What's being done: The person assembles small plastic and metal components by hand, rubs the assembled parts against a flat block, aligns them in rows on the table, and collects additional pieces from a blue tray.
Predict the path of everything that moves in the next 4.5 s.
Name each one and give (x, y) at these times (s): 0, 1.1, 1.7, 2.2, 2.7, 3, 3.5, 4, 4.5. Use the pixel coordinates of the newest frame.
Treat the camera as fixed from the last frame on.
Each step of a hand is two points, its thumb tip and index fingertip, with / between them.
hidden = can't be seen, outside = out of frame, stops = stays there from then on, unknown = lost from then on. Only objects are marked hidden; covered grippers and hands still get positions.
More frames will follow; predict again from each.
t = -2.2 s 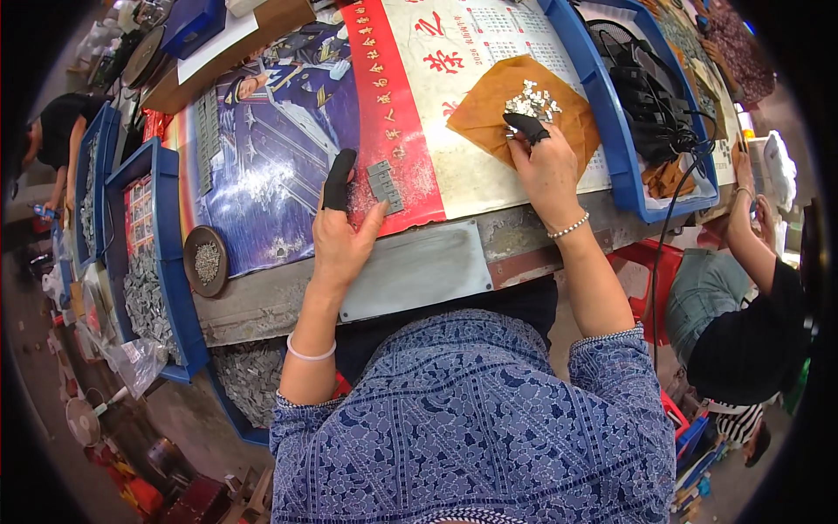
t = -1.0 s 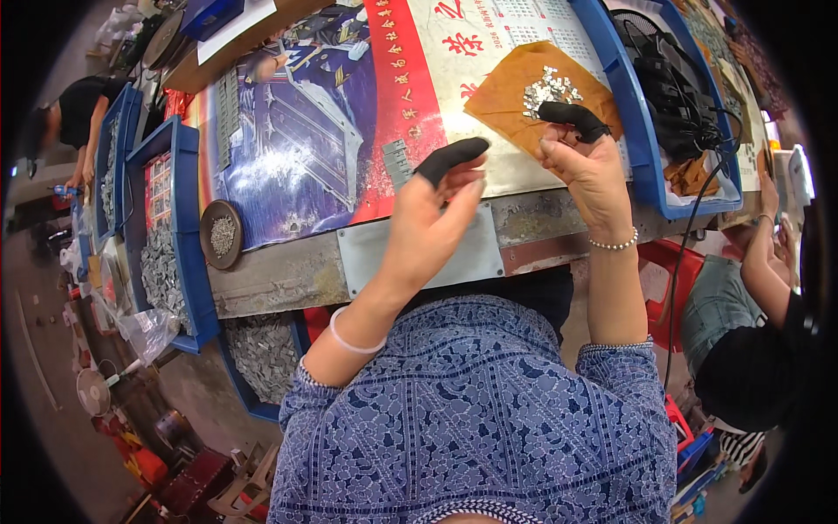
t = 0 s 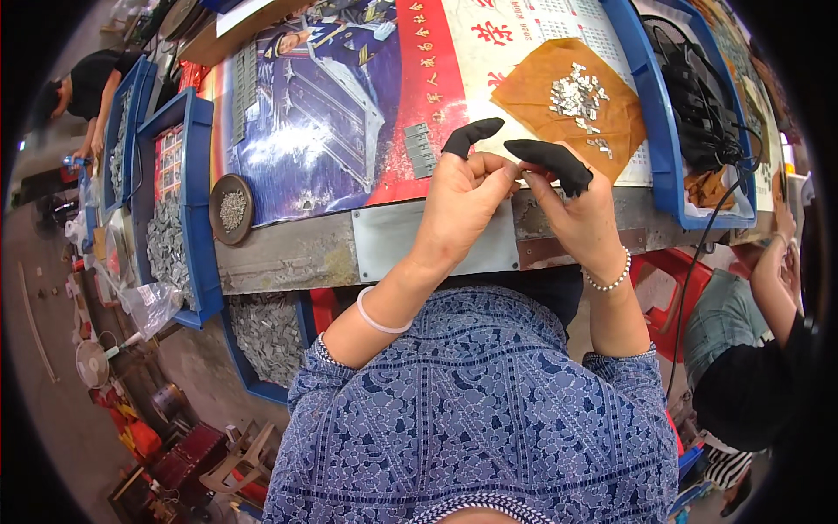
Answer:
tiny silver metal clip: (519, 166) (469, 180) (459, 126) (464, 116) (461, 114) (459, 118) (459, 115) (443, 123) (444, 126)
left hand: (512, 168)/(496, 127) (462, 183)/(434, 125) (341, 285)/(354, 218) (391, 466)/(425, 428) (429, 485)/(456, 445) (436, 451)/(452, 402) (360, 211)/(364, 165) (433, 197)/(419, 157) (439, 208)/(415, 186)
right hand: (532, 177)/(521, 149) (473, 170)/(463, 148) (460, 119)/(458, 101) (469, 111)/(468, 97) (461, 113)/(460, 97) (463, 114)/(463, 100) (460, 109)/(460, 99) (446, 119)/(445, 106) (448, 124)/(447, 113)

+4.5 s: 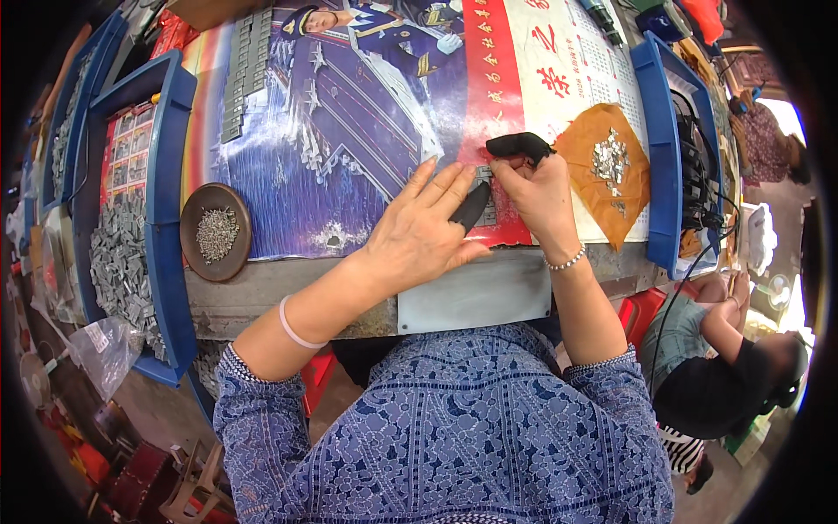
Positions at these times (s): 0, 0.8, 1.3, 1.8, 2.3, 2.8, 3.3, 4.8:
left hand: (480, 253)/(451, 225) (481, 261)/(455, 231) (479, 264)/(453, 236) (479, 263)/(465, 222) (472, 260)/(467, 212) (467, 250)/(467, 199) (469, 252)/(468, 196) (477, 320)/(499, 288)
right hand: (492, 163)/(491, 151) (502, 167)/(501, 150) (496, 172)/(491, 149) (496, 169)/(489, 150) (494, 167)/(485, 148) (508, 162)/(496, 138) (489, 168)/(490, 154) (593, 175)/(593, 158)

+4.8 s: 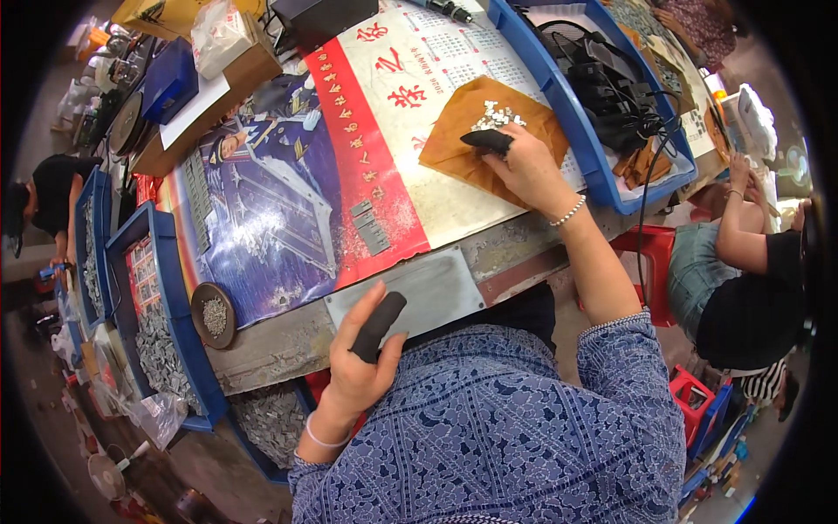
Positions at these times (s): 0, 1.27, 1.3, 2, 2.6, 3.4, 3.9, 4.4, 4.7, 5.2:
tiny silver metal clip: hidden hidden hidden (458, 230) (422, 230) (379, 209) (383, 208) (386, 209) hidden hidden
left hand: (397, 333)/(393, 301) (445, 308)/(445, 276) (448, 306)/(448, 274) (450, 233)/(433, 198) (411, 250)/(399, 221) (396, 280)/(374, 267) (403, 280)/(382, 269) stops
right hand: (487, 158)/(477, 142) (498, 144)/(493, 136) (498, 145)/(493, 135) (463, 223)/(457, 208) (427, 226)/(420, 215) (382, 207)/(380, 199) (388, 206)/(388, 200) (388, 207)/(390, 200) (386, 202)/(387, 192) (389, 205)/(388, 190)

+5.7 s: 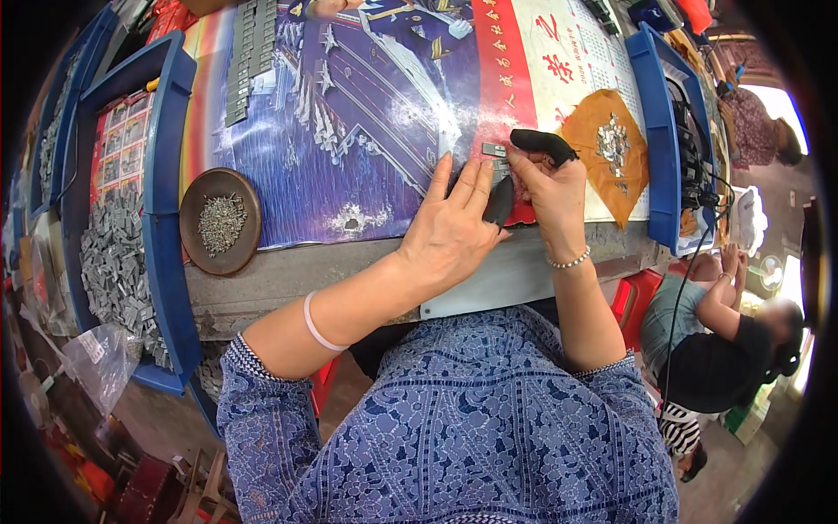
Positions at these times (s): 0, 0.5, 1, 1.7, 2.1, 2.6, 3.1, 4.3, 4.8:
left hand: (498, 240)/(476, 225) (499, 241)/(475, 228) (500, 239)/(475, 227) (500, 238)/(483, 218) (497, 238)/(477, 222) (488, 235)/(470, 212) (470, 228)/(476, 185) (542, 269)/(552, 235) (604, 159)/(602, 145)
right hand: (510, 153)/(513, 137) (509, 156)/(511, 141) (509, 155)/(509, 143) (510, 153)/(513, 140) (508, 156)/(509, 142) (545, 168)/(539, 160) (613, 190)/(610, 180) (594, 146)/(590, 136) (611, 157)/(608, 145)

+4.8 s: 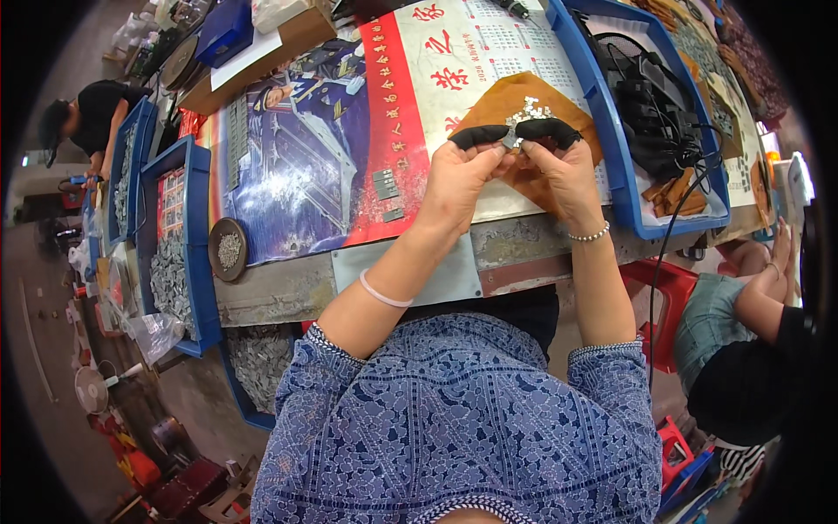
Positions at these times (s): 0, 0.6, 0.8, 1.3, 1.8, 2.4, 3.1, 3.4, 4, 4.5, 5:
small grey plastic piece: (511, 136) (450, 170) (402, 200) (394, 216) (396, 205) stops
tiny silver metal clip: hidden hidden hidden hidden hidden hidden hidden hidden hidden (504, 135) (479, 173)
left hand: (501, 148)/(503, 134) (434, 176)/(441, 160) (389, 209)/(394, 193) (386, 220)/(391, 208) (381, 207)/(388, 198) (389, 211)/(378, 176) (374, 233)/(358, 197) (388, 284)/(380, 253) (415, 291)/(416, 259) (437, 247)/(443, 218) (438, 214)/(426, 178)
right hand: (524, 142)/(519, 132) (521, 152)/(511, 140) (523, 148)/(520, 138) (524, 145)/(524, 132) (515, 147)/(516, 135) (526, 140)/(527, 129) (536, 142)/(533, 128) (518, 134)/(514, 122) (518, 133)/(512, 126) (509, 140)/(504, 122) (467, 230)/(448, 210)

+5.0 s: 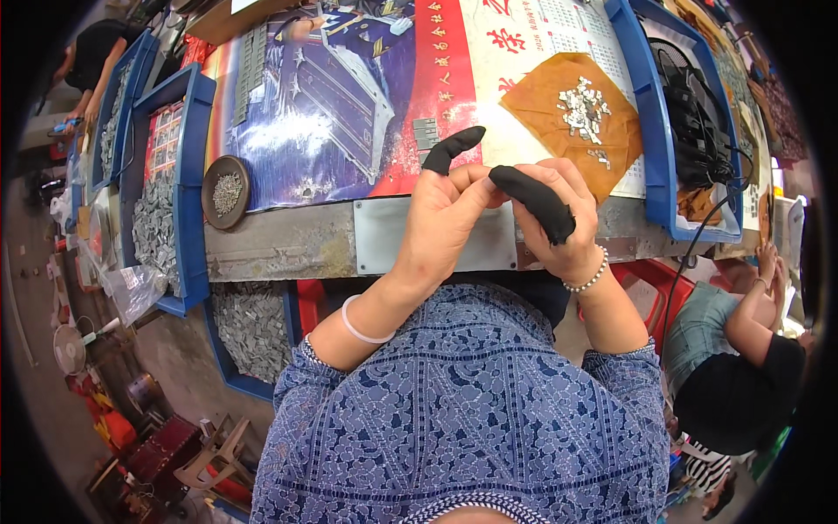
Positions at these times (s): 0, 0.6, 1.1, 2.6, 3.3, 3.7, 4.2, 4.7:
tiny silver metal clip: (533, 142) (493, 189) (496, 194) (502, 204) (473, 209) (463, 198) (456, 194) hidden
left hand: (491, 177)/(477, 136) (483, 186)/(461, 139) (494, 203)/(478, 153) (492, 205)/(465, 154) (470, 218)/(446, 166) (457, 205)/(437, 166) (451, 197)/(434, 168) (436, 198)/(432, 182)
right hand: (518, 199)/(507, 174) (508, 190)/(506, 162) (501, 198)/(499, 179) (507, 212)/(505, 195) (481, 217)/(480, 195) (470, 203)/(469, 181) (470, 194)/(466, 174) (475, 152)/(475, 138)

